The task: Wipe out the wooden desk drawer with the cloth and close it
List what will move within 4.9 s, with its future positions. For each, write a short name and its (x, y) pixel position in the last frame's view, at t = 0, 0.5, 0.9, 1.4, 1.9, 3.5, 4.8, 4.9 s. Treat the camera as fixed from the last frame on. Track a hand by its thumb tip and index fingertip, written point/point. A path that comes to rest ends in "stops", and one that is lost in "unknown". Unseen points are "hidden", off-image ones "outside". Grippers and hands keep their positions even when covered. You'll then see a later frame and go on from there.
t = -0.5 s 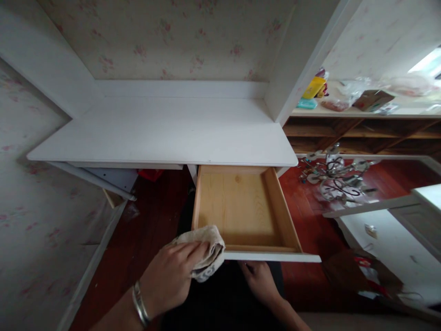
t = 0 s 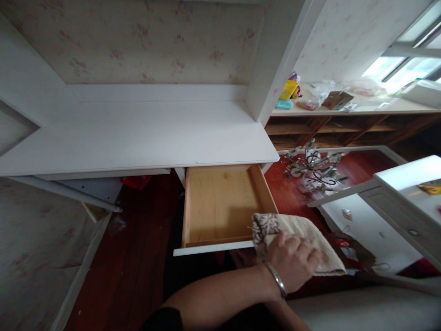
beige patterned cloth: (296, 239) (220, 232) (158, 224) (188, 215) (194, 195) (221, 183) (241, 181) (231, 182)
wooden drawer with white front: (226, 210) (227, 197) (228, 187) (226, 174) (224, 174) (226, 165) stops
left hand: (311, 260)/(312, 252) (221, 244)/(232, 234) (161, 228)/(149, 220) (183, 210)/(182, 206) (193, 192)/(189, 189) (222, 179)/(220, 178) (239, 176)/(241, 175) (231, 177)/(231, 177)

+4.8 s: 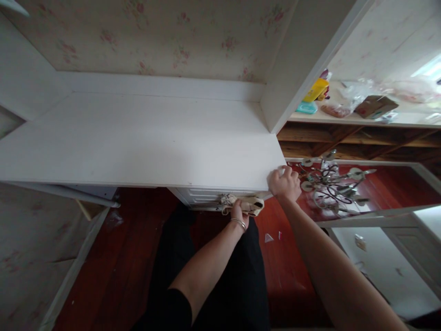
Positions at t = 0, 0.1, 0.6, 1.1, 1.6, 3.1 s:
beige patterned cloth: (243, 205) (231, 204) (195, 201) (254, 203) (215, 204) (189, 143)
left hand: (241, 199)/(243, 198) (230, 199)/(231, 197) (195, 197)/(192, 192) (257, 197)/(257, 195) (218, 199)/(215, 197) (199, 157)/(202, 145)

